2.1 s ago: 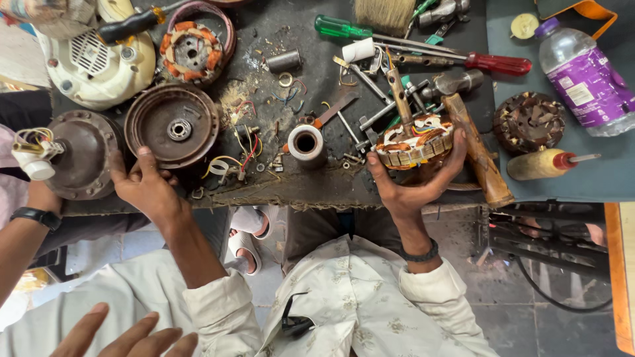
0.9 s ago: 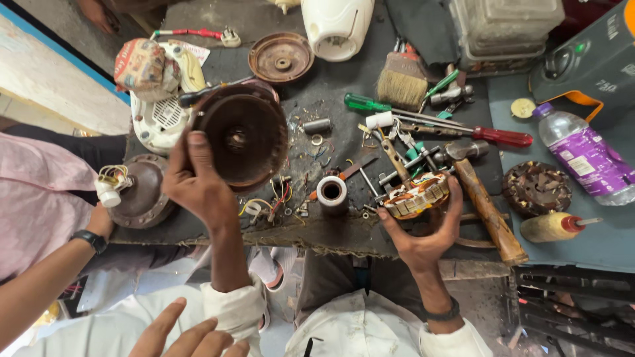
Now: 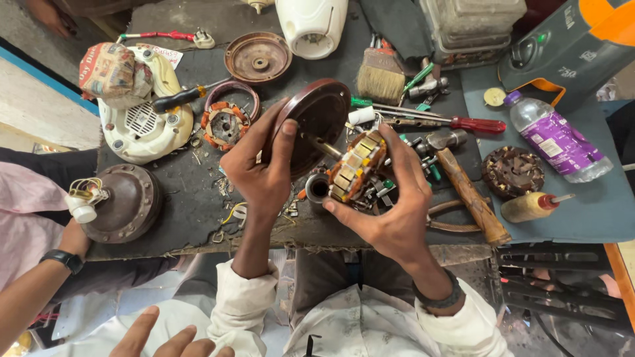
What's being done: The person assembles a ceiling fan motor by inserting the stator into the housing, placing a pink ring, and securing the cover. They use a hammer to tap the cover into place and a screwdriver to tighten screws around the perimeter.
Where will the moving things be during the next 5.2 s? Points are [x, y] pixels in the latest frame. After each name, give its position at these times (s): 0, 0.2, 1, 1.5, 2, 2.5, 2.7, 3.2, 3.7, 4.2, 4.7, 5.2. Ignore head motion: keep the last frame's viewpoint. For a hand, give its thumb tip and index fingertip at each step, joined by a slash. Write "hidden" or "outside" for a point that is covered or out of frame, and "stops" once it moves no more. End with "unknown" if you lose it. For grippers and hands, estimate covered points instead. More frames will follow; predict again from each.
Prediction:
copper-wound stator with shaft and white insulation: [357, 167] [356, 161] [358, 143] [358, 155] [363, 157] [362, 161] [373, 157] [360, 159] [352, 160] [350, 163] [346, 153] [346, 145]
deep dark brown motor housing: [308, 127] [307, 122] [287, 87] [297, 101] [308, 107] [317, 110] [321, 116] [322, 123] [323, 119] [319, 113] [322, 107] [336, 103]
left hand: [289, 123]/[278, 103] [289, 111]/[277, 93] [250, 82]/[244, 70] [268, 110]/[254, 92] [280, 114]/[266, 98] [288, 115]/[276, 99] [293, 120]/[281, 104] [288, 124]/[278, 108] [288, 124]/[278, 109] [279, 123]/[270, 109] [277, 118]/[269, 104] [279, 112]/[282, 99]
right hand: [328, 203]/[384, 125] [329, 196]/[382, 122] [328, 177]/[391, 103] [327, 187]/[387, 112] [333, 194]/[391, 114] [334, 201]/[390, 118] [341, 191]/[400, 114] [333, 193]/[386, 116] [331, 191]/[380, 116] [326, 192]/[363, 123] [307, 189]/[371, 99] [335, 164]/[396, 67]

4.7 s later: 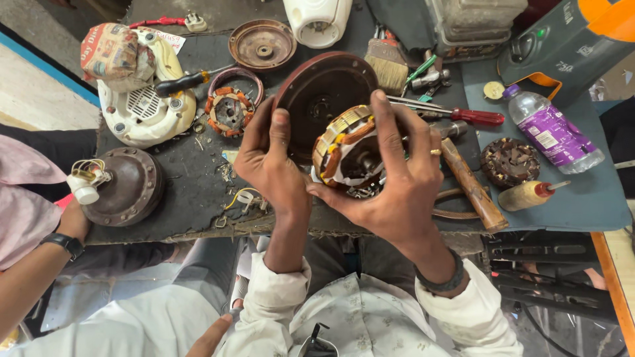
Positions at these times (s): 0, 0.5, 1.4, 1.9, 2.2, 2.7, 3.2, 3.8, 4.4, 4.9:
copper-wound stator with shaft and white insulation: [352, 149] [352, 140] [375, 146] [379, 151] [375, 149] [350, 135] [355, 111] [328, 111] [303, 127] [324, 159]
deep dark brown motor housing: [325, 104] [341, 100] [369, 95] [371, 99] [375, 96] [367, 101] [356, 117] [340, 128] [319, 159] [327, 169]
left hand: [280, 115]/[272, 101] [282, 109]/[285, 96] [376, 145]/[304, 76] [384, 154]/[307, 75] [375, 155]/[301, 75] [341, 124]/[301, 84] [322, 126]/[303, 82] [309, 112]/[300, 81] [262, 135]/[253, 101] [313, 154]/[281, 121]
right hand: [312, 186]/[378, 94] [343, 159]/[402, 64] [376, 133]/[421, 62] [379, 144]/[430, 64] [372, 150]/[442, 63] [392, 142]/[419, 61] [378, 103]/[379, 60] [347, 117]/[356, 68] [329, 125]/[303, 112] [332, 159]/[335, 127]

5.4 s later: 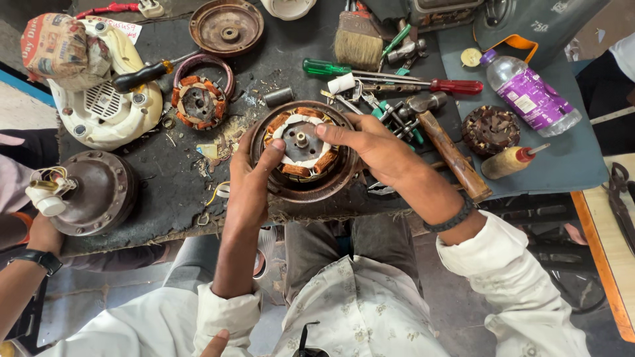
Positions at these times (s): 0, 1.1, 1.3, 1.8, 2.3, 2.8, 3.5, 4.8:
left hand: [278, 144]/[269, 124] [250, 138]/[255, 117] [252, 138]/[258, 118] [250, 139]/[254, 116] [248, 141]/[253, 119] [247, 142]/[254, 121] [246, 143]/[250, 120] [249, 139]/[246, 120]
right hand: [324, 129]/[312, 127] [320, 140]/[319, 114] [326, 161]/[337, 136] [308, 169]/[288, 116] [328, 156]/[329, 132] [308, 164]/[297, 118] [316, 162]/[309, 120] [369, 138]/[369, 144]

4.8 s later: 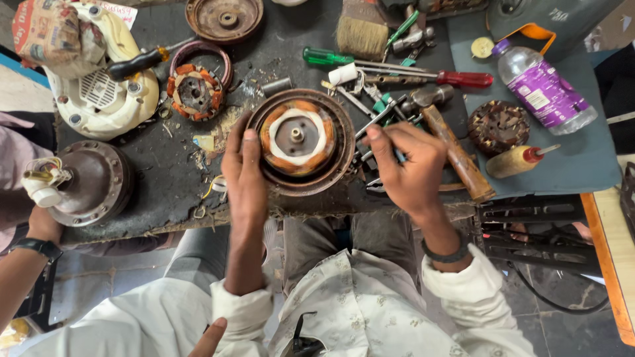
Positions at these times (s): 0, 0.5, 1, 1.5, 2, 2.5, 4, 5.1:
pink rotor ring: [199, 66] [202, 62] [195, 59] [225, 14] [310, 35] [361, 63] [298, 140] [301, 141]
left hand: [248, 132]/[245, 112] [229, 71]/[218, 66] [214, 63]/[208, 70] outside [268, 64]/[276, 36] [321, 105]/[318, 86] [258, 153]/[242, 126] [320, 197]/[249, 124]
right hand: [372, 132]/[372, 138] [372, 153]/[375, 153] [370, 151]/[374, 153] [372, 151]/[376, 153] [398, 106]/[403, 89] [365, 66]/[365, 59] [327, 117]/[327, 94] [317, 130]/[324, 116]

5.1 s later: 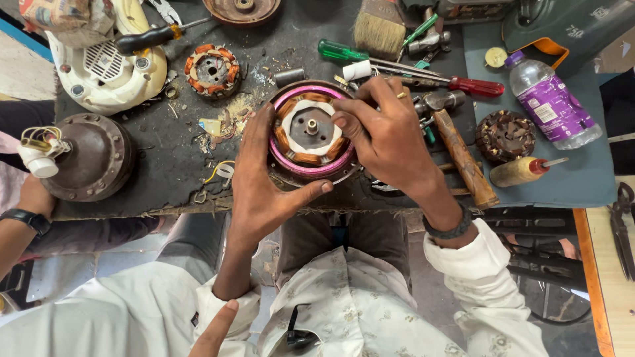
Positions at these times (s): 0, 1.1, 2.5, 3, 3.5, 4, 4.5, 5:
left hand: [329, 188]/[266, 109] [332, 187]/[266, 109] [301, 123]/[288, 88] [294, 151]/[281, 94] [237, 32]/[231, 13] [241, 14]/[244, 1] [244, 29]/[242, 18] [258, 11]/[247, 3]
right hand: [333, 120]/[340, 108] [364, 138]/[353, 159] [403, 149]/[397, 156] [400, 148]/[397, 156] [398, 150]/[397, 161] [397, 148]/[400, 163] stops

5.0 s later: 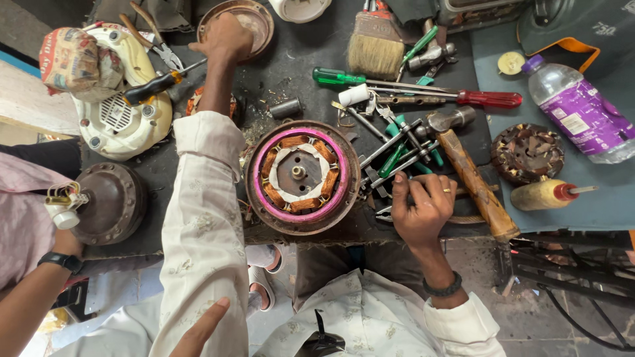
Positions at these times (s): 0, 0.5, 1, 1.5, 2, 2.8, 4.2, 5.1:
shallow reddish-brown motor cover: [236, 30] [237, 33] [235, 35] [226, 52] [209, 84] [277, 177] [294, 150] [326, 115]
left hand: [246, 35]/[235, 27] [226, 49]/[241, 37] [261, 45]/[247, 50] unknown
right hand: [395, 173]/[403, 188] [393, 173]/[401, 187] [393, 174]/[401, 188] [395, 173]/[402, 188] [409, 145]/[413, 110] [328, 156]/[327, 136] [359, 107]/[340, 121] [408, 104]/[371, 95]

